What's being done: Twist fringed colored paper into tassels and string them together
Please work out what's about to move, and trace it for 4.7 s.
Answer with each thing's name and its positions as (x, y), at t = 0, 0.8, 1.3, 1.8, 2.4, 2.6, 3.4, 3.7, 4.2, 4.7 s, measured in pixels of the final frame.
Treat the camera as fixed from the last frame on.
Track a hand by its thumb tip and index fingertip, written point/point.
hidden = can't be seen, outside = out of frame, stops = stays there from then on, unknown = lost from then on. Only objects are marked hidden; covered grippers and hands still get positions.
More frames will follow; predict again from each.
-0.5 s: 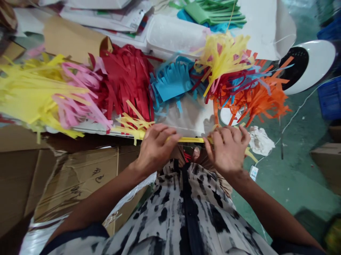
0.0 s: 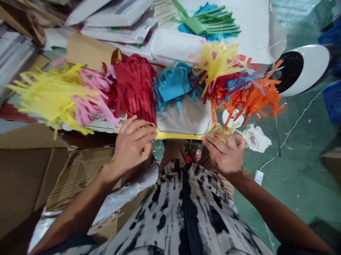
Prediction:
yellow fringed paper tassel: (180, 136) (190, 142) (191, 141) (191, 141) (190, 140) (191, 141) (189, 141) (189, 167) (230, 193) (223, 189)
left hand: (154, 140)/(164, 138) (184, 143)/(186, 143) (182, 140)/(180, 140) (182, 138)/(179, 139) (180, 137)/(184, 135) (179, 144)/(189, 141) (185, 147)/(185, 144) (215, 159)/(207, 151) (273, 160)/(247, 143) (254, 147)/(220, 136)
right hand: (210, 145)/(202, 139) (203, 144)/(198, 144) (206, 144)/(203, 145) (206, 141)/(205, 143) (205, 142)/(203, 140) (202, 148)/(194, 145) (199, 137)/(193, 140) (217, 136)/(211, 145) (263, 137)/(245, 132) (224, 159)/(216, 154)

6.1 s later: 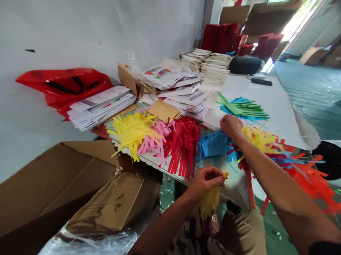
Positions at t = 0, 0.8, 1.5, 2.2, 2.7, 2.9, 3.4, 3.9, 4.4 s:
yellow fringed paper tassel: (212, 196) (224, 211) (241, 241) (247, 254) (249, 242) outside outside (239, 241) (274, 153)
left hand: (228, 179)/(224, 178) (237, 203)/(232, 201) (247, 246)/(255, 254) (263, 254)/outside (260, 246)/(255, 244) (264, 245)/(253, 232) (260, 246)/(251, 241) (253, 236)/(236, 236) (226, 221)/(219, 227)
right hand: (222, 121)/(222, 121) (242, 203)/(239, 201) (259, 242)/(256, 246) outside/(266, 254) (271, 254)/(261, 235) (277, 247)/(263, 234) (272, 234)/(260, 228) (266, 222)/(250, 215) (311, 163)/(287, 148)

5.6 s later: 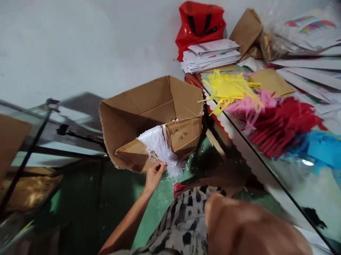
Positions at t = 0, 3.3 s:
long white string: (161, 160) (253, 218)
left hand: (167, 162)/(167, 168) outside

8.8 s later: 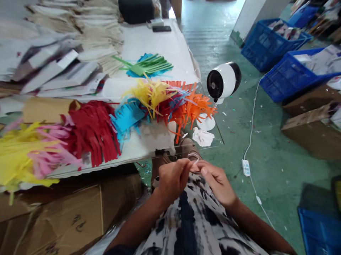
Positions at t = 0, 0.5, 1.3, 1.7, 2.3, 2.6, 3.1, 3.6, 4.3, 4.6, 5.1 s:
long white string: (194, 159) (206, 148) (219, 144) (210, 145) (195, 146) (193, 148) (192, 151) (189, 152) (176, 142) (175, 142) (178, 142)
orange paper tassel: hidden (190, 110) (187, 78) (168, 110) (175, 149) (173, 148) (169, 149) (166, 154) (169, 160) (170, 161) (170, 152)
left hand: (190, 164)/(190, 165) (186, 129)/(191, 128) (172, 47)/(170, 48) (167, 88)/(169, 83) (181, 143)/(184, 141) (175, 144)/(178, 141) (174, 147)/(176, 144) (171, 150)/(172, 147) (162, 140)/(166, 143) (164, 142)/(167, 144) (174, 147)/(174, 143)
right hand: (201, 169)/(191, 171) (226, 132)/(224, 144) (230, 132)/(224, 138) (217, 135)/(212, 140) (184, 140)/(183, 140) (182, 142)/(181, 142) (181, 145)/(179, 144) (180, 148)/(178, 148) (174, 143)/(172, 146) (175, 142)/(173, 149) (178, 145)/(175, 152)

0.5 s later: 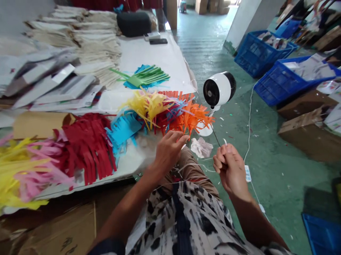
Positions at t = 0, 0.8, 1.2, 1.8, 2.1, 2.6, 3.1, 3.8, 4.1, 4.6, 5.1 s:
long white string: (205, 163) (219, 157) (209, 159) (194, 165) (192, 166) (191, 169) (189, 170) (174, 159) (173, 159) (176, 157) (180, 185)
orange paper tassel: (188, 122) (183, 94) (165, 128) (174, 167) (172, 167) (167, 166) (164, 172) (167, 178) (168, 179) (168, 169) (172, 195)
left hand: (184, 142)/(190, 140) (168, 68)/(166, 68) (164, 110)/(165, 103) (179, 162)/(182, 158) (173, 162)/(176, 158) (172, 165)/(174, 160) (169, 169)/(170, 165) (159, 158)/(164, 159) (161, 159)/(165, 160) (172, 164)/(172, 159) (173, 168)/(176, 165)
right hand: (225, 146)/(223, 158) (229, 145)/(223, 150) (217, 149)/(211, 154) (183, 158)/(182, 157) (180, 161)/(179, 159) (180, 162)/(178, 161) (178, 165)/(176, 165) (172, 161)/(170, 163) (174, 160)/(171, 166) (176, 161)/(174, 168) (174, 169)/(173, 175)

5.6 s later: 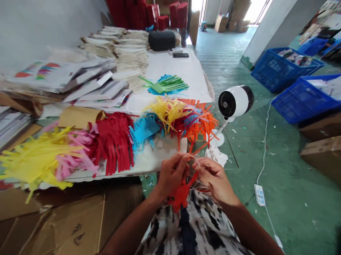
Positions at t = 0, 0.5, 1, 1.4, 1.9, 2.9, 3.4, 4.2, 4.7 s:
long white string: (194, 160) (210, 145) (213, 150) (203, 154) (193, 149) (178, 156) (177, 156) (168, 158) (164, 170)
orange paper tassel: (182, 193) (191, 173) (190, 173) (187, 167) (164, 187) (163, 186) (164, 186) (157, 184) (163, 191)
blue paper tassel: (193, 118) (192, 114) (198, 89) (195, 137) (183, 164) (171, 166) (168, 167) (159, 169) (151, 177)
left hand: (189, 157)/(193, 158) (185, 128)/(186, 125) (173, 77)/(170, 74) (197, 126)/(197, 118) (187, 144)/(184, 140) (172, 145)/(176, 147) (173, 152)/(172, 154) (155, 152)/(159, 156) (160, 161)/(161, 168)
right hand: (197, 167)/(195, 169) (211, 149)/(208, 154) (214, 152)/(211, 156) (203, 152)/(202, 155) (190, 155)/(193, 159) (178, 161)/(181, 162) (176, 162)/(179, 165) (168, 164)/(170, 166) (163, 171)/(167, 174)

